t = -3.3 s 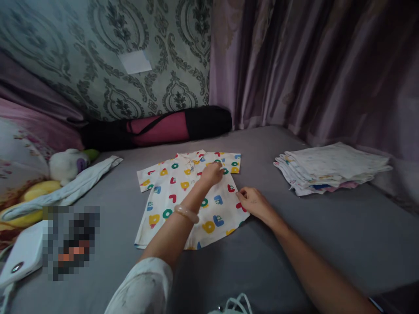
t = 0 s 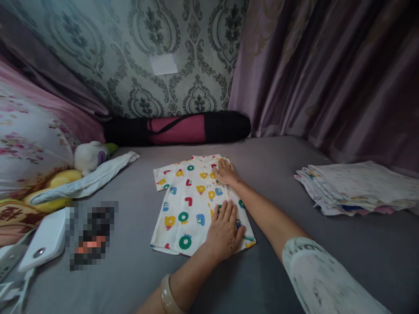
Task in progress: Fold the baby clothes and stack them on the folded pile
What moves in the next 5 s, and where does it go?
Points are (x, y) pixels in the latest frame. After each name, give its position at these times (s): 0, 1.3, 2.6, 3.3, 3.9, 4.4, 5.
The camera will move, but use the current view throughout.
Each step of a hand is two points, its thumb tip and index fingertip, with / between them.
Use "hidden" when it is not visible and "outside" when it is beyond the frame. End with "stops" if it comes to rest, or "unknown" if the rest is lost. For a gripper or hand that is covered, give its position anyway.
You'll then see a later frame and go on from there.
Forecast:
left hand: (245, 227)/(237, 206) (204, 198)/(203, 192) (184, 193)/(182, 189) (166, 195)/(164, 196) (171, 202)/(165, 211) (168, 203)/(166, 210) (170, 203)/(167, 207)
right hand: (215, 168)/(220, 161) (209, 166)/(212, 159) (217, 201)/(222, 186) (220, 223)/(221, 204) (181, 189)/(178, 193) (152, 188)/(158, 182) (168, 171)/(165, 173)

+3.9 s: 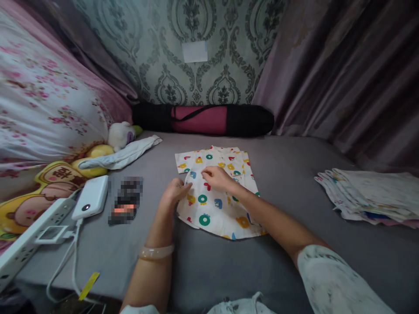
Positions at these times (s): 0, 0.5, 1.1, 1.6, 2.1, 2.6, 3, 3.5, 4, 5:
white baby shirt with colorful letters: (216, 192) (218, 190) (217, 190) (229, 192) stops
left hand: (191, 185)/(186, 192) (188, 185)/(186, 191) (191, 185)/(188, 189) (209, 186)/(208, 186) (209, 181)/(209, 185) (215, 201)/(216, 181) (221, 216)/(217, 183) (205, 177)/(205, 176) (202, 177)/(202, 176) (203, 178)/(200, 174)
right hand: (203, 174)/(200, 177) (174, 170)/(179, 165) (191, 156)/(188, 158) (220, 156)/(218, 150) (231, 161)/(230, 156) (203, 158)/(204, 151) (203, 156)/(204, 150) (209, 159)/(210, 152) (214, 158)/(215, 151) (218, 153)/(221, 146)

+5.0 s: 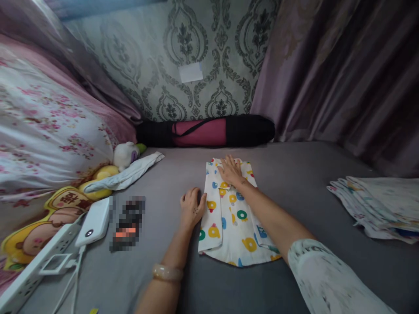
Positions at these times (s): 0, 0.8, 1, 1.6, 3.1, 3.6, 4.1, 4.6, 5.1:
white baby shirt with colorful letters: (234, 210) (232, 209) (234, 208) (232, 205) (234, 205) (234, 211) (235, 208) (233, 201) (233, 195)
left hand: (204, 196)/(201, 191) (201, 194)/(201, 191) (196, 192)/(201, 192) (183, 188)/(193, 189) (226, 229)/(223, 210) (222, 268)/(223, 242) (212, 253)/(221, 248) (206, 230)/(210, 229) (207, 214)/(205, 222)
right hand: (219, 168)/(222, 160) (207, 171)/(207, 164) (203, 177)/(205, 169) (194, 222)/(195, 202) (225, 193)/(225, 182) (268, 259)/(256, 231) (279, 254)/(262, 245) (275, 233)/(264, 232) (268, 219)/(266, 216)

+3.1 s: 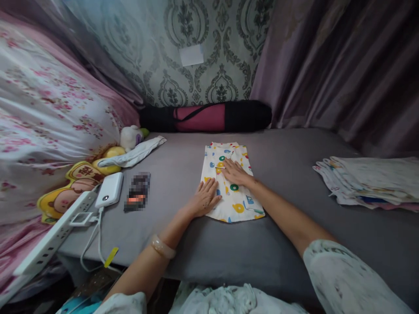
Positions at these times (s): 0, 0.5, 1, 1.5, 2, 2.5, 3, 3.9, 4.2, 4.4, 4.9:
white baby shirt with colorful letters: (228, 180) (228, 182) (228, 180) (228, 174) (228, 171) stops
left hand: (221, 198)/(219, 184) (215, 221)/(217, 205) (207, 212)/(216, 210) (203, 196)/(207, 197) (205, 185)/(203, 192) (205, 185)/(203, 187) (218, 186)/(221, 176) (223, 198)/(223, 185) (223, 195)/(222, 183) (218, 195)/(218, 182) (214, 194)/(210, 181)
right hand: (221, 170)/(223, 161) (253, 217)/(246, 198) (262, 213)/(250, 209) (261, 198)/(252, 199) (257, 190)/(256, 189) (258, 192)/(252, 187) (234, 198)/(225, 184) (230, 200)/(224, 186) (231, 197)/(226, 184) (233, 196)/(230, 183) (242, 191)/(243, 179)

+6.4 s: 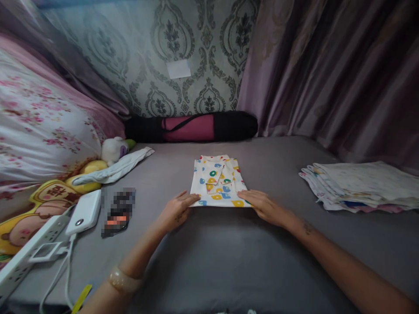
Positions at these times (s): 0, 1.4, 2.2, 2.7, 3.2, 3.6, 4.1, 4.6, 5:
left hand: (188, 209)/(202, 199) (197, 174)/(195, 177) (196, 173)/(194, 176) (195, 173)/(189, 175) (214, 176)/(209, 170) (213, 177)/(209, 171) (211, 176)/(209, 173) (209, 172)/(210, 169) (213, 180)/(211, 174)
right hand: (254, 204)/(237, 197) (237, 172)/(240, 176) (239, 172)/(241, 176) (241, 172)/(245, 174) (216, 178)/(217, 170) (217, 178)/(218, 170) (218, 179)/(218, 171) (211, 184)/(212, 172) (216, 181)/(216, 173)

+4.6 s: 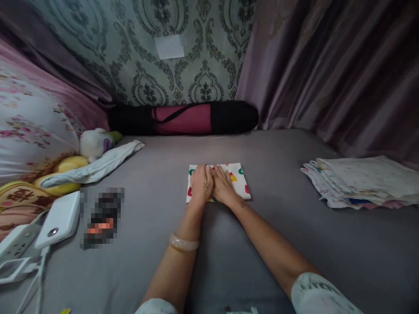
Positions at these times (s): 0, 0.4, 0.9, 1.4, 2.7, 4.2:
left hand: (207, 168)/(208, 165) (211, 177)/(208, 170) (214, 177)/(210, 169) (206, 175)/(197, 167) (180, 163)/(188, 165) (204, 173)/(205, 168)
right hand: (209, 182)/(210, 168) (215, 178)/(215, 169) (221, 176)/(222, 167) (228, 173)/(234, 165) (188, 181)/(189, 170) (223, 174)/(226, 166)

